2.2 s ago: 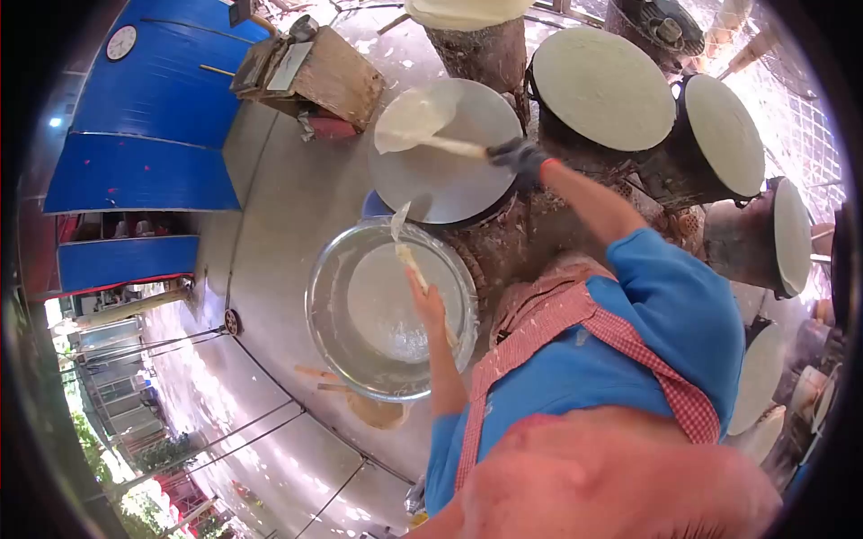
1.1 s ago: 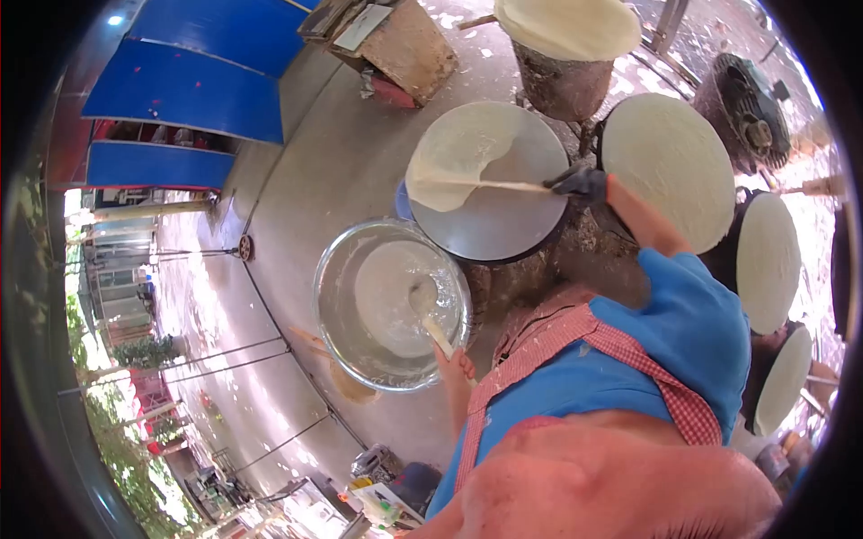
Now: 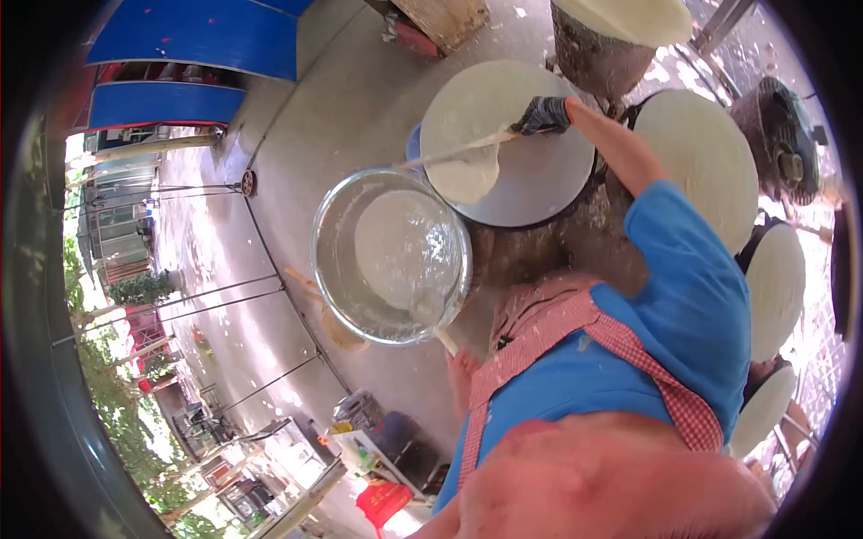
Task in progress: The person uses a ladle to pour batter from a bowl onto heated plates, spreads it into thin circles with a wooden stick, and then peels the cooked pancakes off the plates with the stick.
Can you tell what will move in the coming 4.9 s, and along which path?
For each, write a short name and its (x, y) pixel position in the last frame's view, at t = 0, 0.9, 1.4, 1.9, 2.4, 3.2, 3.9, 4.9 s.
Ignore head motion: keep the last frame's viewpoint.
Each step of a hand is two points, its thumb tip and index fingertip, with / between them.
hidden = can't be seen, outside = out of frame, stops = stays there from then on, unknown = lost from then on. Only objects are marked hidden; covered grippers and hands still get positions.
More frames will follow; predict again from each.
metal ladle with batter-coated handle: (441, 336) (420, 346) (406, 372) (426, 352) (462, 326) (437, 335) (444, 258) (565, 360)
long flat wooden stick: (461, 148) (613, 200) (556, 227) (518, 246) (584, 167) (533, 186) (592, 207) (621, 348)
left hand: (465, 348)/(456, 343) (431, 358)/(426, 360) (413, 394)/(414, 402) (431, 380)/(430, 394) (471, 357)/(463, 368) (439, 354)/(435, 366) (451, 269)/(443, 280) (552, 362)/(533, 374)
right hand: (536, 133)/(526, 130) (655, 274)/(651, 262) (567, 282)/(571, 268) (551, 271)/(553, 259) (608, 220)/(604, 209) (568, 237)/(566, 229) (607, 231)/(604, 219) (603, 403)/(616, 393)

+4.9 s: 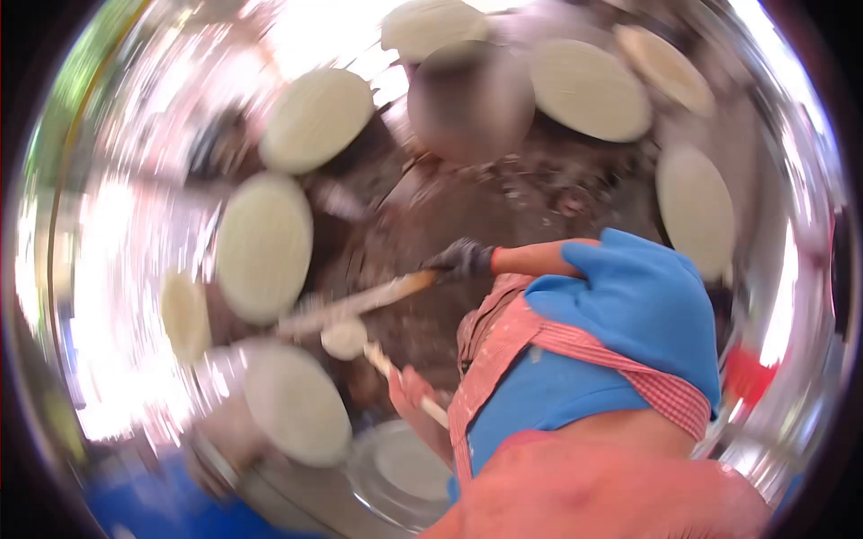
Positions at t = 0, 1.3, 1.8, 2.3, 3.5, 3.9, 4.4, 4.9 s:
metal ladle with batter-coated handle: (379, 360) (393, 144) (400, 129) (391, 122) (486, 87) (456, 105) (374, 262) (390, 288)
long flat wooden stick: (361, 302) (413, 67) (392, 10) hidden hidden hidden (372, 144) (372, 150)
thin round pancake: (434, 27) (434, 27) (422, 16) outside (669, 64) (646, 49) stops
left hand: (387, 370)/(401, 387) (392, 155)/(389, 157) (398, 138)/(395, 139) (388, 132)/(388, 132) (475, 95)/(478, 100) (461, 116)/(464, 119) (387, 270)/(394, 275) (407, 293)/(417, 296)
right hand: (439, 278)/(428, 265) (471, 49)/(461, 44) (447, 1)/outside outside (688, 107)/(690, 110) (626, 55)/(630, 60) (408, 138)/(405, 131) (394, 136)/(384, 129)

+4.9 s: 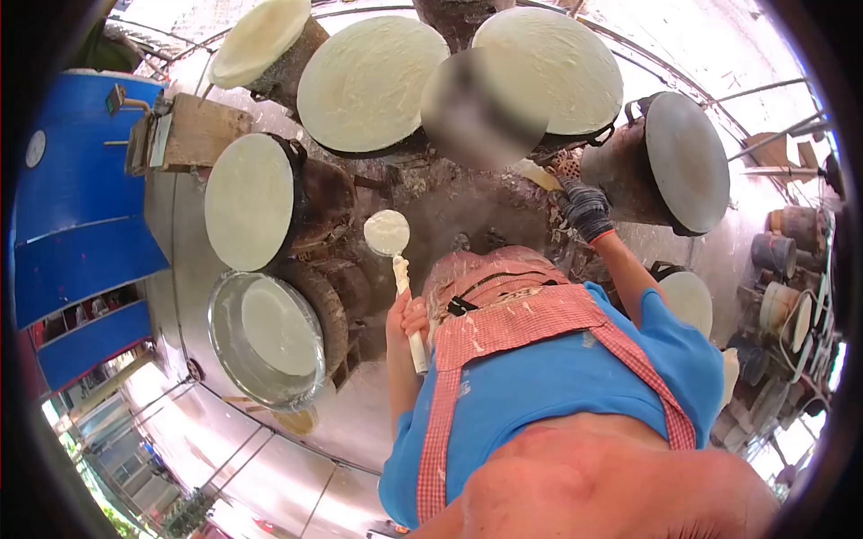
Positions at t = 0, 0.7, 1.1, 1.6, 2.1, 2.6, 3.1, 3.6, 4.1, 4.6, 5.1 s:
metal ladle with batter-coated handle: (401, 274) (378, 287) (346, 288) (357, 273) (352, 294) (333, 311) (320, 317) (308, 321) (273, 277) (277, 282) (268, 347)
long flat wooden stick: (534, 172) (524, 136) (472, 80) (449, 1) outside (352, 3) (288, 60) (186, 45) (130, 46) (222, 101) (225, 195)
thin round pancake: (369, 84) (369, 84) (369, 84) (369, 84) (358, 78) (340, 76) (299, 103) (338, 63) outside (258, 38) (261, 38)
left hand: (405, 291)/(407, 307) (384, 302)/(383, 325) (353, 303)/(352, 325) (364, 288)/(366, 310) (360, 308)/(362, 326) (342, 325)/(344, 343) (330, 332)/(331, 349) (318, 336)/(319, 351) (281, 287)/(288, 306) (285, 292)/(290, 307) (281, 356)/(284, 356)
right hand: (558, 195)/(562, 176) (544, 164)/(552, 155) (506, 122)/(519, 120) (449, 57)/(459, 68) (407, 43)/(421, 41) (380, 52)/(394, 45) (301, 90)/(325, 73) outside (185, 6)/(189, 4) (253, 67)/(251, 65) (229, 183)/(230, 177)

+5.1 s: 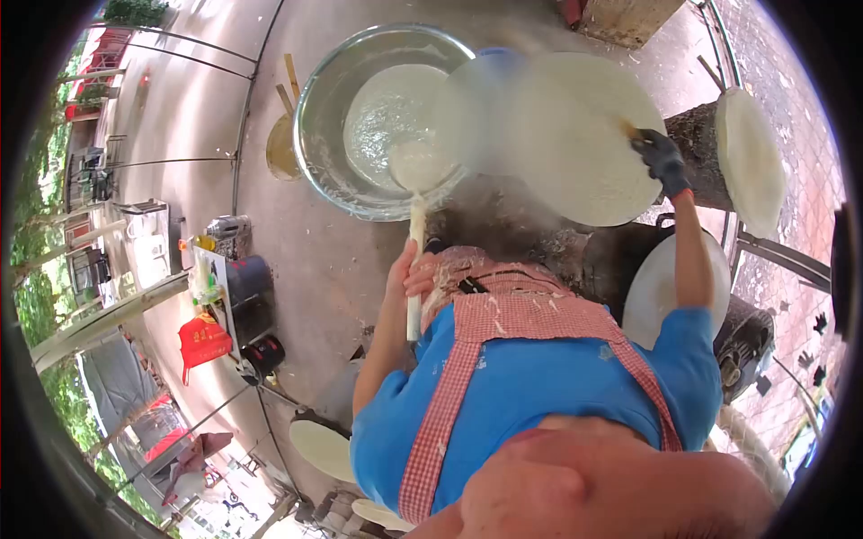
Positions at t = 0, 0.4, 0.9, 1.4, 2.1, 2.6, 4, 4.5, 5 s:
metal ladle with batter-coated handle: (418, 220) (364, 184) (366, 175) (314, 152) (276, 195) (463, 250) (714, 286) (622, 269) (626, 278)
long flat wooden stick: (618, 125) (401, 170) (397, 165) (395, 161) (416, 189) (547, 314) (695, 341) (691, 355) (696, 327)
left hand: (410, 243)/(416, 258) (369, 190)/(367, 187) (373, 184)/(370, 180) (315, 160)/(313, 172) (269, 208)/(276, 205) (439, 256)/(410, 277) (682, 296)/(708, 279) (585, 277)/(614, 260) (587, 296)/(612, 271)
right hand: (636, 146)/(640, 139) (461, 166)/(470, 162) (443, 177)/(456, 175) (433, 214)/(447, 204) (467, 259)/(475, 245) (520, 375)/(529, 369) (664, 360)/(670, 362) (660, 369)/(663, 365) (661, 368)/(668, 362)

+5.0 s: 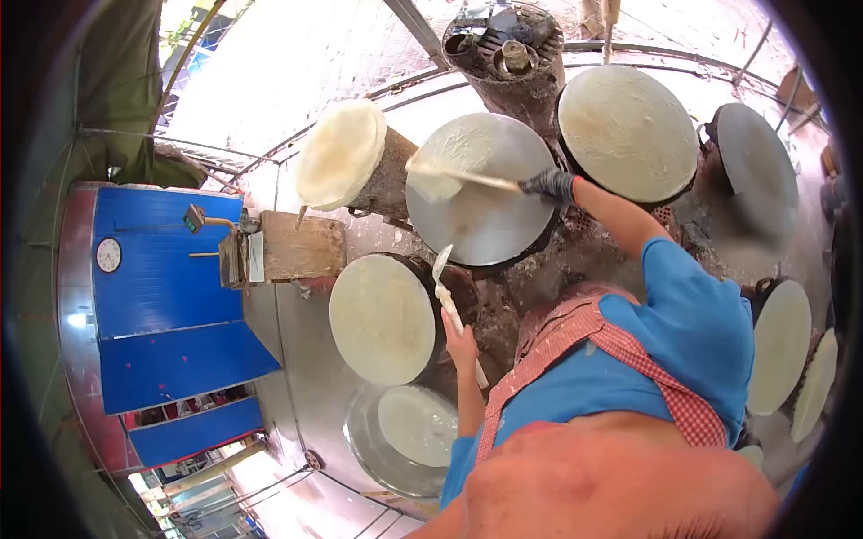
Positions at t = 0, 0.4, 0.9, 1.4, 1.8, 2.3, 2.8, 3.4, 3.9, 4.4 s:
metal ladle with batter-coated handle: (445, 296) (469, 336) (483, 360) (493, 379) (487, 396) (469, 418) (460, 432) (499, 378) (492, 379) (469, 381)
long flat wooden stick: (469, 177) (466, 186) (486, 203) (496, 203) (554, 201) (517, 267) (546, 214) (532, 248) (508, 159) (508, 214)
left hand: (468, 329)/(443, 312) (498, 355)/(471, 346) (512, 372)/(490, 367) (522, 389)/(500, 386) (512, 407)/(491, 400) (489, 439)/(474, 423) (479, 453)/(478, 439) (506, 394)/(503, 409) (508, 399)/(502, 385) (475, 397)/(475, 400)
right hand: (531, 188)/(526, 177) (530, 175)/(531, 175) (534, 163)/(529, 162) (529, 158)/(525, 163) (608, 169)/(599, 171) (568, 300)/(563, 286) (569, 250)/(573, 243) (577, 252)/(569, 244) (545, 175)/(533, 178) (552, 238)/(551, 229)

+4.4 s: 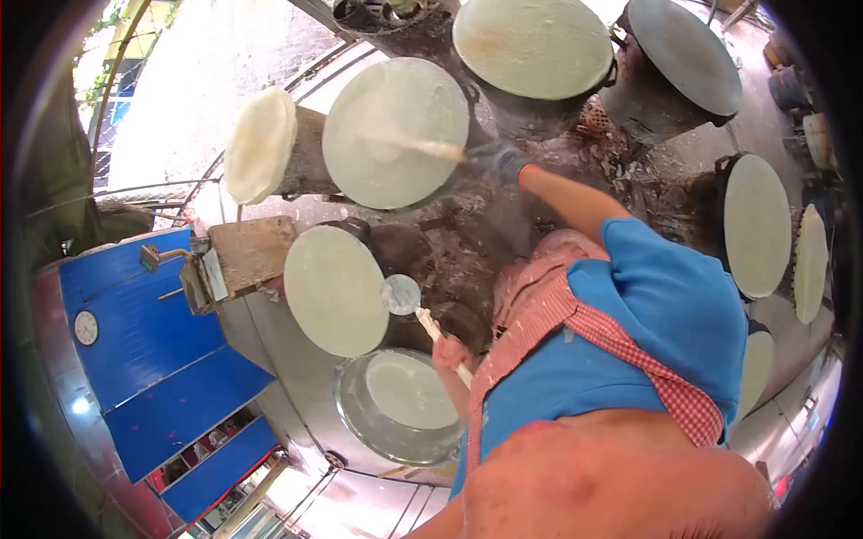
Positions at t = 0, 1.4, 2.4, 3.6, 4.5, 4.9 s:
metal ladle with batter-coated handle: (427, 323) (436, 266) (549, 230) (553, 263) (505, 278) (481, 276)
long flat wooden stick: (421, 146) (464, 196) (639, 130) (536, 116) outside (506, 107)
thin round pancake: (531, 44) (531, 44) (531, 44) (531, 44) outside (547, 34)
left hand: (438, 339)/(438, 341) (439, 274)/(441, 294) (551, 249)/(558, 236) (562, 282)/(570, 302) (515, 289)/(521, 313) (489, 286)/(491, 309)
right hand: (471, 156)/(470, 149) (534, 213)/(529, 194) (697, 179)/(694, 161) (592, 77)/(578, 69) outside (574, 88)/(571, 78)

